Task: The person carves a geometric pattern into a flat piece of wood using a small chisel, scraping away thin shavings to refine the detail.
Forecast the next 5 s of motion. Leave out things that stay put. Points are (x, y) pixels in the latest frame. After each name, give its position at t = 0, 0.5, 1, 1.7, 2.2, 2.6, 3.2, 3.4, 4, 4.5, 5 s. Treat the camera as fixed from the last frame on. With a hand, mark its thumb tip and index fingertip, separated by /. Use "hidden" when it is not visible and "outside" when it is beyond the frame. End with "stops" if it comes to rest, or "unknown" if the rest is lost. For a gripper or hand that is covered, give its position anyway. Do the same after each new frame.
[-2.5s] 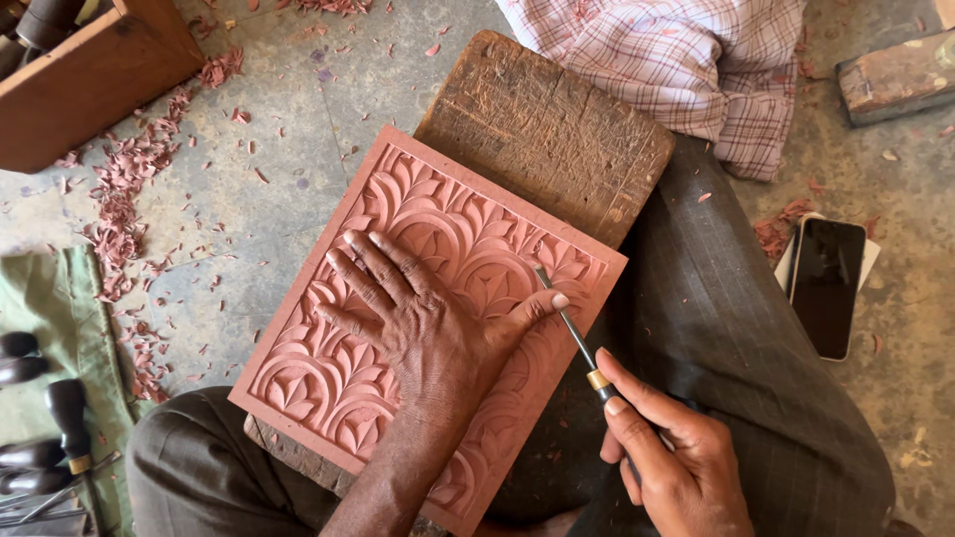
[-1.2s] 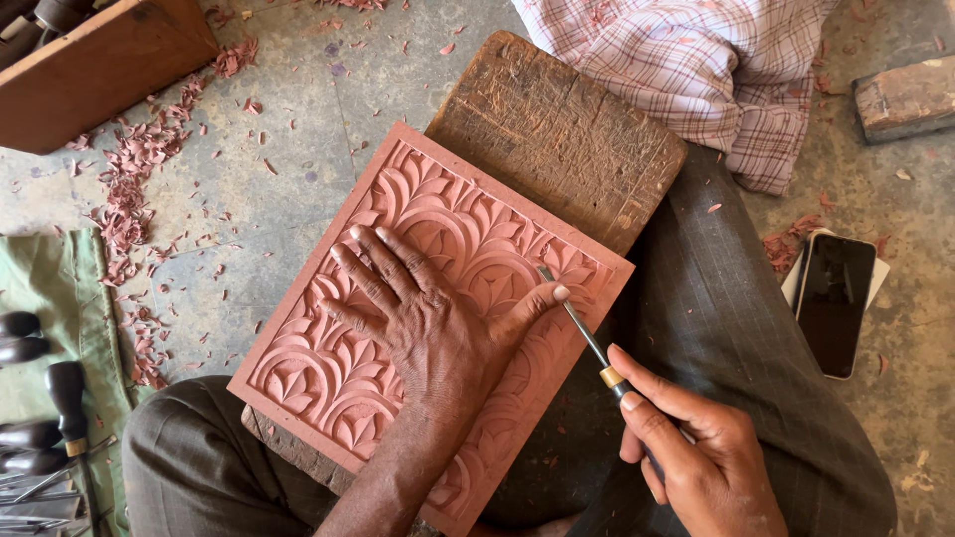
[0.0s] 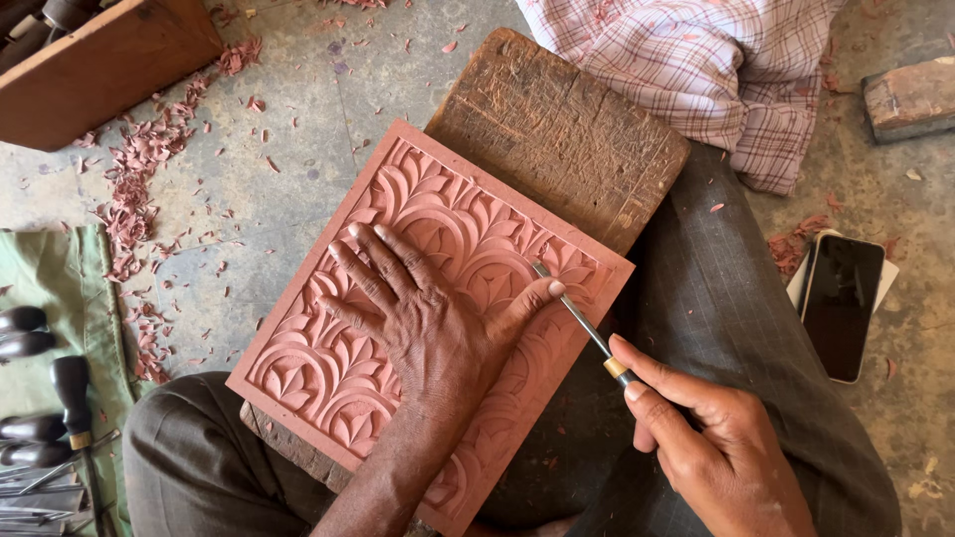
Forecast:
small chisel with black handle and brass ferrule: (615, 367) (609, 364) (612, 370) (592, 364) (605, 370) (601, 372) (609, 369) (612, 373) (608, 368) (607, 356) (748, 320)
left hand: (552, 297)/(377, 237) (550, 293)/(380, 232) (551, 296)/(379, 233) (548, 290)/(380, 233) (551, 295)/(386, 232) (550, 296)/(383, 233) (553, 300)/(380, 235) (555, 301)/(378, 236) (549, 296)/(382, 234) (536, 286)/(380, 226) (654, 481)/(599, 488)
right hand: (637, 396)/(623, 350) (625, 392)/(616, 343) (627, 401)/(619, 355) (603, 392)/(596, 341) (611, 399)/(603, 350) (612, 405)/(607, 353) (629, 400)/(615, 353) (629, 401)/(617, 353) (622, 393)/(613, 347) (625, 390)/(621, 329) (760, 351)/(760, 296)

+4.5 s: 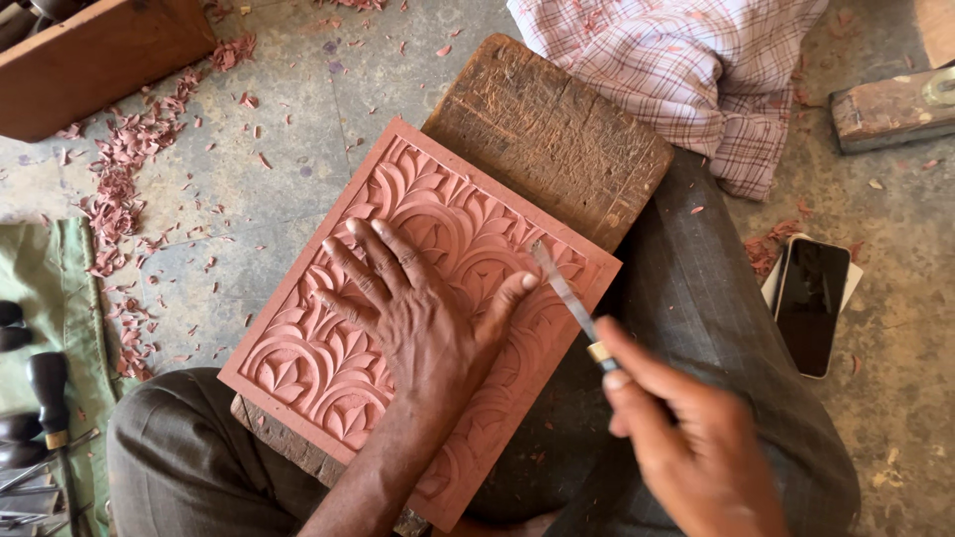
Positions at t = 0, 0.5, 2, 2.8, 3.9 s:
small chisel with black handle and brass ferrule: (600, 352) (732, 318) (703, 318) (706, 314) outside
left hand: (531, 285)/(381, 223) (644, 471)/(592, 479) (590, 480)/(555, 482) outside outside
right hand: (617, 384)/(613, 327) (743, 347)/(743, 296) (715, 355)/(718, 306) (707, 342)/(719, 294) outside

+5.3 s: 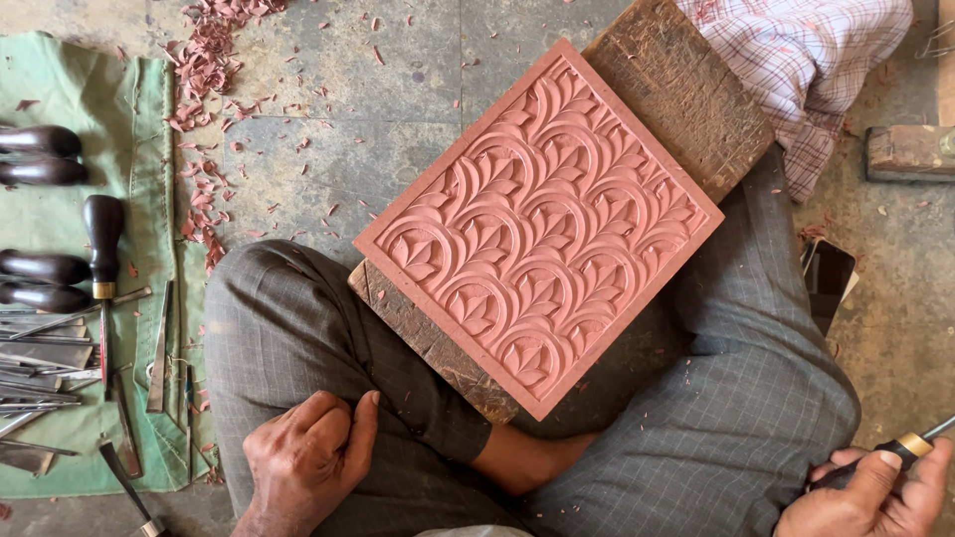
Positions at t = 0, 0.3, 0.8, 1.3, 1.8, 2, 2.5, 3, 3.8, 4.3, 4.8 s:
small chisel with black handle and brass ferrule: (913, 445) (907, 437) (910, 445) (911, 449) (913, 448) (909, 448) (901, 442) (783, 465) (813, 488) (761, 491) outside
left hand: (372, 393)/(340, 442) (371, 386)/(341, 436) (375, 379)/(345, 431) (377, 378)/(346, 433) (381, 374)/(349, 428) (380, 375)/(349, 429) (387, 381)/(362, 429) (546, 404)/(554, 379) (568, 409)/(574, 388) outside/(547, 505) (463, 510)/(464, 516)
right hand: (892, 454)/(948, 436) (879, 456)/(919, 424) (882, 459)/(912, 430) (886, 459)/(924, 429) (891, 458)/(871, 452) (887, 461)/(894, 438) (884, 455)/(866, 440) (811, 445)/(787, 445) (815, 485)/(784, 487) (742, 521)/(777, 486) outside

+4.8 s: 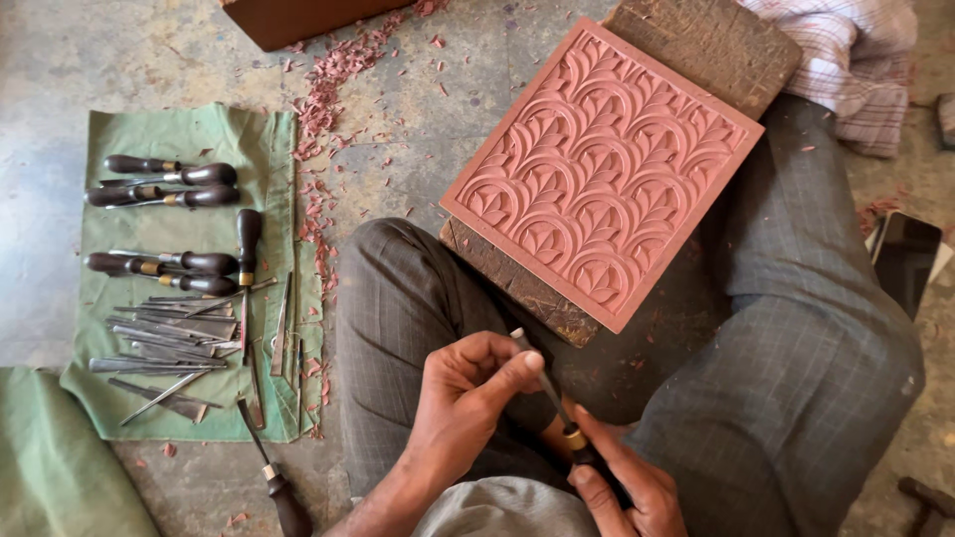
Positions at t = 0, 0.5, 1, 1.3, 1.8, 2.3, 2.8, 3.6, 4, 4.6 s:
small chisel with black handle and brass ferrule: (575, 436) (567, 435) (667, 362) (651, 368) (612, 360) (605, 349) (605, 348) (614, 346) (617, 343) (621, 341)
left hand: (534, 356)/(536, 367) (522, 340)/(536, 374) (565, 311)/(560, 303) (591, 340)/(590, 331) (631, 298)/(513, 183) (630, 288)/(516, 179) (630, 288)/(515, 181) (632, 283)/(511, 177) stops
right hand: (584, 466)/(587, 412) (559, 434)/(533, 409) (664, 356)/(659, 308) (650, 362)/(657, 317) (612, 353)/(626, 311) (607, 341)/(621, 301) (606, 340)/(620, 301) (616, 336)/(622, 295) stops

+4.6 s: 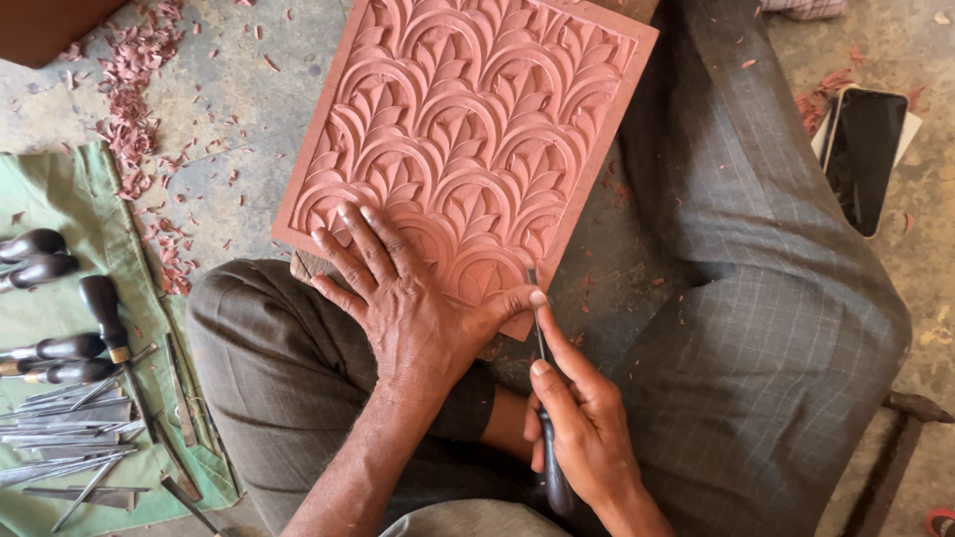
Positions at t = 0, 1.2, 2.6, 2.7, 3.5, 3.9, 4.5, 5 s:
small chisel with black handle and brass ferrule: (545, 376) (549, 358) (570, 362) (573, 366) (570, 358) (579, 359) (578, 354) (566, 344)
left hand: (538, 297)/(353, 204) (529, 281)/(355, 206) (531, 287)/(350, 211) (534, 292)/(347, 217) (526, 288)/(353, 216) (530, 291)/(346, 239) (528, 290)/(344, 241) (509, 280)/(347, 229)
right hand: (537, 367)/(541, 305) (538, 347)/(533, 282) (555, 355)/(536, 285) (558, 359)/(539, 289) (549, 350)/(529, 285) (564, 356)/(538, 291) (561, 351)/(533, 287) (545, 343)/(516, 276)

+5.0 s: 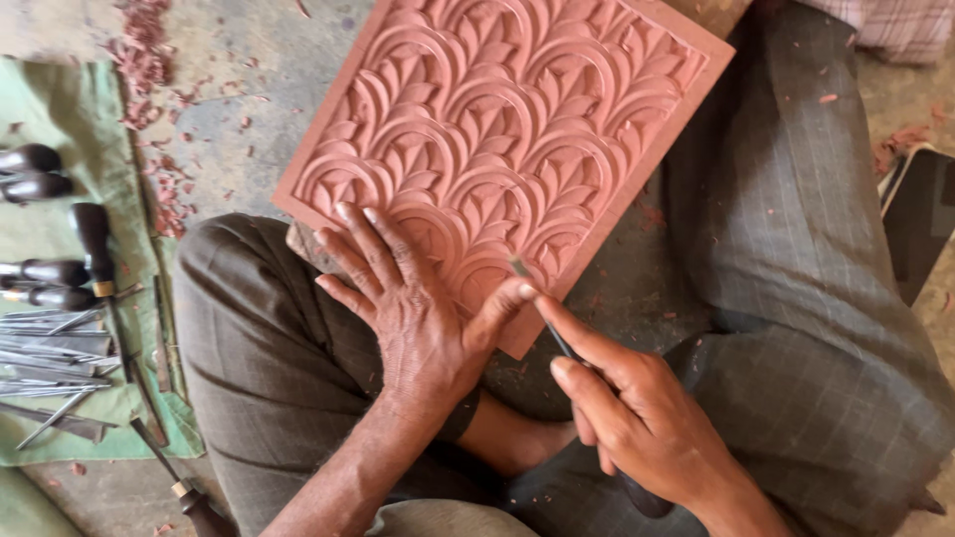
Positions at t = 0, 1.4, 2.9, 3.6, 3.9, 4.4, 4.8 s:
small chisel with black handle and brass ferrule: (582, 371) (592, 377) (593, 378) (589, 375) (584, 374) (577, 378) (636, 406)
left hand: (531, 291)/(368, 210) (542, 303)/(363, 215) (543, 306)/(362, 220) (539, 301)/(366, 217) (538, 300)/(367, 218) (524, 294)/(371, 222) (563, 353)/(528, 261)
right hand: (561, 368)/(540, 288) (567, 373)/(552, 298) (574, 376)/(558, 311) (567, 375)/(555, 309) (562, 376)/(551, 307) (555, 378)/(549, 299) (615, 404)/(625, 321)

